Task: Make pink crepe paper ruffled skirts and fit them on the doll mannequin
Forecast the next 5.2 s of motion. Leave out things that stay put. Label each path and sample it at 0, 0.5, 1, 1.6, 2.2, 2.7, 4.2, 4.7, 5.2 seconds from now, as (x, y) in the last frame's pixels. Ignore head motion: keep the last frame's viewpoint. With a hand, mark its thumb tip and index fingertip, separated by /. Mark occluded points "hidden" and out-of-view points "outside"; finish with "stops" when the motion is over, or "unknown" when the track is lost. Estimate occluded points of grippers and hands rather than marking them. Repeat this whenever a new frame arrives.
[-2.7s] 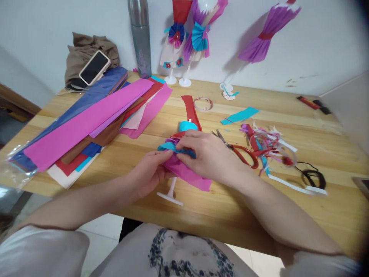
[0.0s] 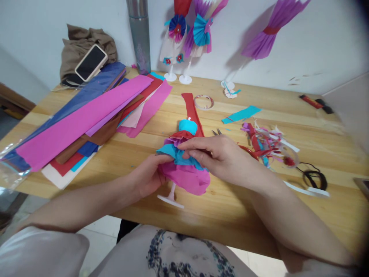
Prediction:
doll mannequin with turquoise top and tiered ruffled skirt: (182, 156) (182, 157) (183, 156) (181, 156) (181, 154) (183, 151) (174, 96) (175, 103) (173, 102)
left hand: (175, 158)/(179, 152) (172, 158)/(177, 152) (173, 159)/(175, 155) (170, 158)/(177, 154) (160, 147)/(174, 151) (153, 148)/(164, 172) unknown
right hand: (189, 151)/(175, 152) (189, 151)/(175, 153) (189, 148)/(172, 146) (184, 152)/(165, 148) unknown

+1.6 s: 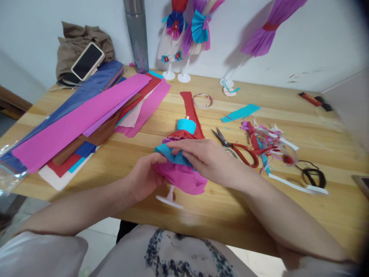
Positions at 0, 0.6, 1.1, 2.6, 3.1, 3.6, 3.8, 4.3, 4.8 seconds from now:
doll mannequin with turquoise top and tiered ruffled skirt: (180, 156) (179, 153) (179, 151) (168, 96) (169, 102) (168, 101) (166, 101) (164, 100) (164, 97)
left hand: (169, 158)/(175, 154) (158, 146)/(172, 151) (151, 148)/(162, 172) unknown

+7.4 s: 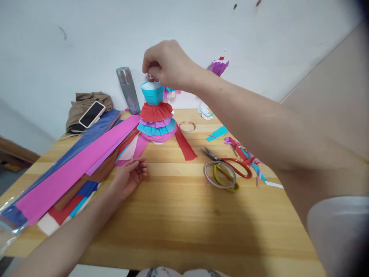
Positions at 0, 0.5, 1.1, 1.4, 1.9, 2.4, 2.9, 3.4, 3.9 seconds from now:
long pink crepe paper sheet: (78, 164) (78, 164) (78, 164) (78, 164) (79, 162) (96, 153) (97, 158) (97, 159) (92, 163)
purple crepe paper strip: (101, 161) (101, 161) (101, 161) (101, 161) (100, 150) (98, 139) (99, 139) (92, 132) (107, 132)
left hand: (139, 162)/(143, 160) (145, 164)/(147, 164) (159, 179)/(150, 196) (151, 173)/(145, 179) (109, 150)/(106, 155) (88, 135)/(86, 140) (78, 135)/(79, 137) (76, 131)/(69, 135) (103, 145)/(102, 147)
right hand: (149, 62)/(147, 70) (155, 73)/(147, 66) (180, 211)/(185, 217) (170, 239)/(180, 240) (169, 236)/(175, 231) (172, 237)/(180, 235) (172, 238)/(182, 239) stops

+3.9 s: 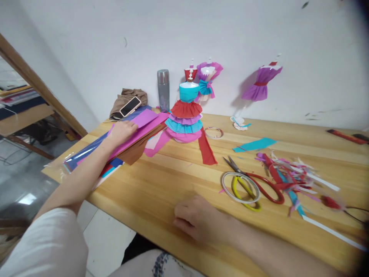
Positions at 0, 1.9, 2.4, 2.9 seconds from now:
small pink crepe paper offcut: (161, 143) (154, 173) (197, 172) (211, 179)
white tape roll: (240, 187) (240, 187) (231, 169) (221, 149)
long pink crepe paper sheet: (124, 142) (118, 156) stops
purple crepe paper strip: (140, 121) (147, 129) stops
left hand: (135, 130)/(134, 132) (151, 157)/(128, 152) (197, 169)/(183, 175) (219, 148)/(230, 140)
right hand: (175, 223)/(186, 226) (204, 217)/(207, 213) (243, 178)/(241, 183) (236, 158)/(234, 163)

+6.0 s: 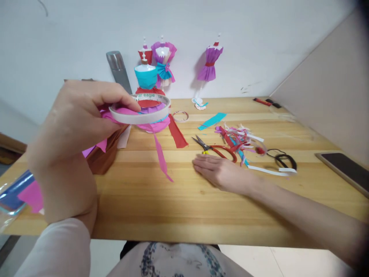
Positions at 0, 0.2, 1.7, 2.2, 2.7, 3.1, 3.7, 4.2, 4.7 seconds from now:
small pink crepe paper offcut: (147, 127) (147, 129) (238, 104) (210, 118) (211, 143) (194, 141) (193, 147) (191, 153) (189, 150)
white tape roll: (140, 109) (161, 119) (181, 152) (174, 163) stops
left hand: (122, 115)/(133, 113) (142, 121)/(152, 125) (180, 151)/(169, 155) (183, 129)/(182, 126) unknown
right hand: (199, 171)/(188, 169) (208, 174)/(194, 167) (246, 77)/(239, 82) (220, 99)/(221, 106) (225, 117)/(210, 128) (214, 143)/(203, 156) (194, 118)/(201, 125) (197, 119)/(201, 123) (214, 104)/(217, 109)

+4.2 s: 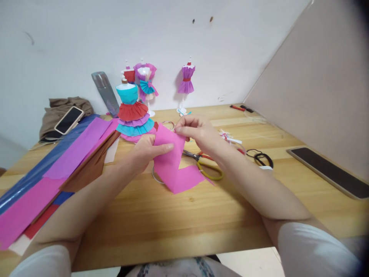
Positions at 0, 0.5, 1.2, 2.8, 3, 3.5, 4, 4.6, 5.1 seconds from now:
small pink crepe paper offcut: (173, 162) (172, 159) (173, 162) (166, 164) (168, 164) (171, 170) (171, 171) (173, 174) (173, 174)
left hand: (178, 147)/(175, 148) (176, 143)/(170, 142) (180, 151)/(177, 147) (178, 153)/(175, 152) (180, 155)/(178, 154) (185, 163)/(183, 162) (185, 165)/(184, 163) (185, 167)/(184, 168) (186, 168)/(184, 169)
right hand: (174, 130)/(178, 133) (189, 116)/(193, 120) (174, 129)/(173, 137) unknown

